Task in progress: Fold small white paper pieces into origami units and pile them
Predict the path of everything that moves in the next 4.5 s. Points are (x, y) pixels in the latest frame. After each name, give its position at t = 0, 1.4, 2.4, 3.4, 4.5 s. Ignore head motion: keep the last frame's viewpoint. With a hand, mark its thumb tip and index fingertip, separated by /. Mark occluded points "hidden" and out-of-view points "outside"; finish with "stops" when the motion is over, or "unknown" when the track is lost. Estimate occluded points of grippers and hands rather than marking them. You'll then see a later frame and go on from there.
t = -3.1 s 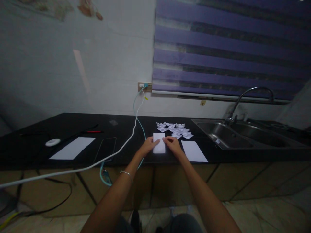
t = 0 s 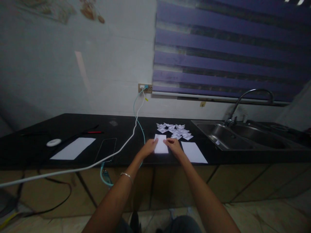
left hand: (160, 139)/(158, 148) (161, 144)/(164, 140) (162, 145)/(163, 141) (161, 142)/(161, 144) (162, 143)/(161, 145)
right hand: (164, 141)/(164, 144) (167, 138)/(166, 137) (165, 142)/(164, 138) unknown

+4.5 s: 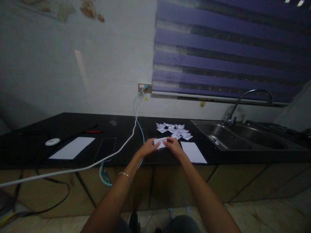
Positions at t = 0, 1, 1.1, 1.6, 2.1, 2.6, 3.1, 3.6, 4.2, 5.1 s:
left hand: (162, 143)/(161, 144) (161, 142)/(161, 147) (160, 142)/(161, 146) (159, 140)/(160, 152) (157, 136)/(159, 150) (157, 137)/(160, 145) (159, 139)/(161, 141) (162, 143)/(163, 141) (160, 141)/(160, 143) (162, 144)/(163, 147)
right hand: (164, 142)/(163, 141) (163, 142)/(162, 142) (164, 141)/(162, 142) (165, 140)/(163, 142) (162, 144)/(164, 132) (159, 148)/(158, 137) (163, 141)/(161, 144) (165, 139)/(162, 139) (163, 142)/(163, 141) (164, 141)/(165, 140)

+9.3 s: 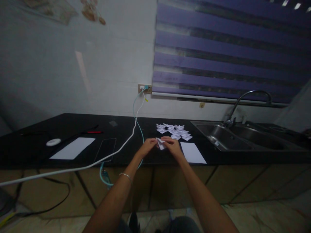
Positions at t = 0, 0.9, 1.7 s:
right hand: (163, 142)/(162, 140) (162, 145)/(157, 141) (161, 148)/(154, 144)

